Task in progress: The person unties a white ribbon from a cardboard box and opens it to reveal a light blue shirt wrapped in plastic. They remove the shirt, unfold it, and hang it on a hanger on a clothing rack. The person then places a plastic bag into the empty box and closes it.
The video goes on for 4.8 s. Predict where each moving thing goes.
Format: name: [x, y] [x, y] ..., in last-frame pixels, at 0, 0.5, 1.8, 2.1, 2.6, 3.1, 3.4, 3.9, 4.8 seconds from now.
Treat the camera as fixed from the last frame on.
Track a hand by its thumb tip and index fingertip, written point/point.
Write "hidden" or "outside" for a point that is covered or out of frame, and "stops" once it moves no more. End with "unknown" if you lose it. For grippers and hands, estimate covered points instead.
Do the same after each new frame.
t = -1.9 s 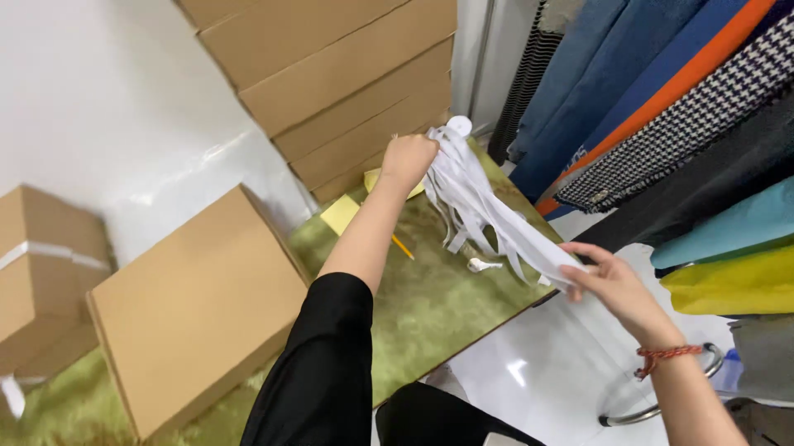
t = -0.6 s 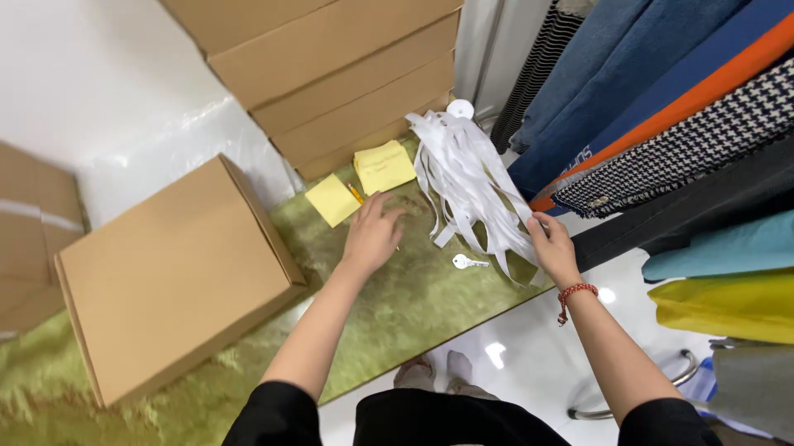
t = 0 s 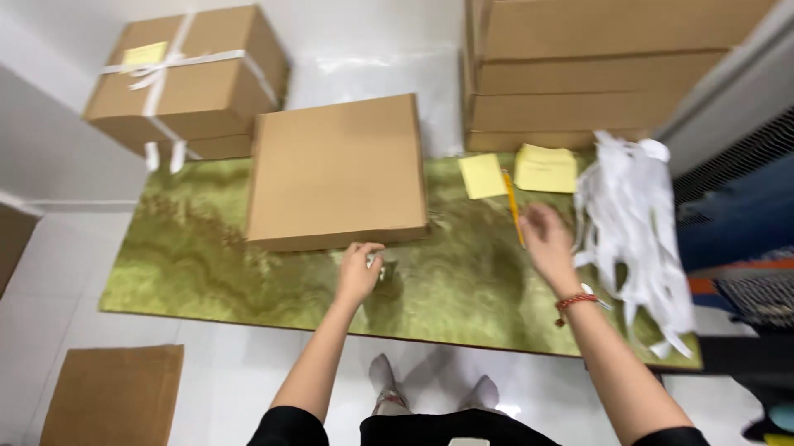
flat cardboard box with hinged lid: [337, 173] [342, 170] [272, 269] [256, 263] [218, 219] [235, 205] stops
clear plastic zip bag: hidden hidden hidden hidden [237, 271] [232, 263] [241, 264] [195, 243] [178, 312]
rolled yellow shirt: hidden hidden hidden hidden [173, 263] [217, 250] [233, 253] [191, 245] [173, 267]
left hand: [379, 258]/[381, 247] [338, 259]/[337, 259] [254, 342]/[261, 343] [181, 314]/[183, 310] [38, 184]/[82, 162] [190, 281]/[182, 274] [209, 296]/[207, 301] [103, 266]/[130, 254] [84, 373]/[65, 345]
right hand: [520, 220]/[528, 208] [430, 207]/[435, 217] [351, 261]/[358, 261] [336, 257]/[341, 247] [323, 260]/[326, 237] [303, 274]/[285, 230] [305, 272]/[289, 227] [264, 185]/[262, 164] [296, 225]/[282, 224]

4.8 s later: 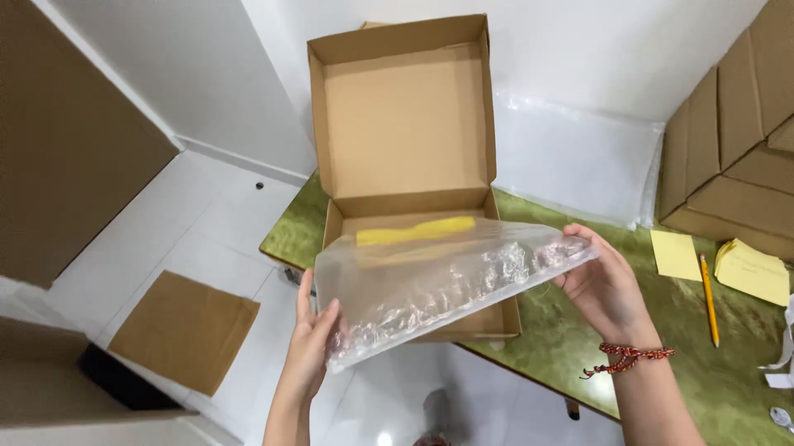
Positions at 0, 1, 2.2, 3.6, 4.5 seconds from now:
clear plastic zip bag: [434, 279] [434, 374] [412, 374] [407, 370] [411, 381]
rolled yellow shirt: [416, 235] [416, 274] stops
left hand: [335, 302]/[307, 271] [351, 444]/outside [321, 439]/outside [477, 439]/[480, 418] [352, 385]/[345, 387]
right hand: [587, 239]/[564, 233] outside [568, 437]/outside [562, 424]/outside [380, 391]/[394, 372]

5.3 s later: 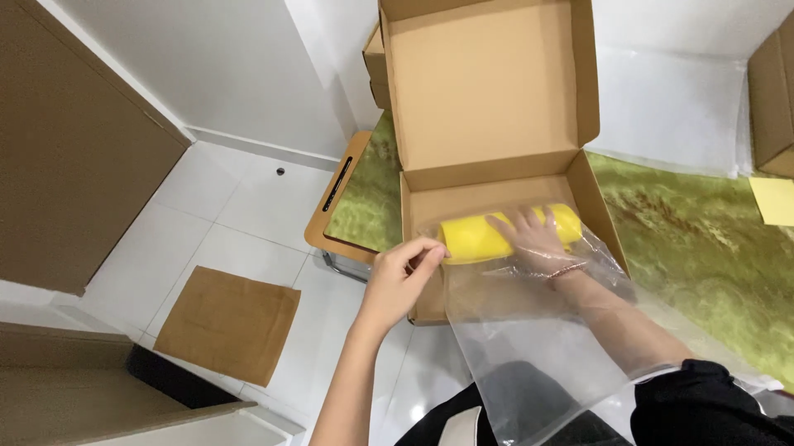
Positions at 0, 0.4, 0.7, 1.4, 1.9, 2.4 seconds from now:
clear plastic zip bag: [558, 316] [611, 201] [607, 183] [596, 205] [434, 208] [483, 191]
rolled yellow shirt: [509, 233] [480, 168] [476, 157] [495, 172] [570, 227] [664, 214]
left hand: [442, 250]/[448, 254] [439, 218]/[431, 215] [443, 185]/[427, 185] [405, 191]/[410, 195] [304, 215]/[309, 219] [356, 248]/[348, 235]
right hand: [506, 262]/[489, 218] [481, 176]/[487, 158] [480, 156]/[478, 160] [491, 173]/[489, 176] [565, 222]/[567, 225] [667, 222]/[672, 221]

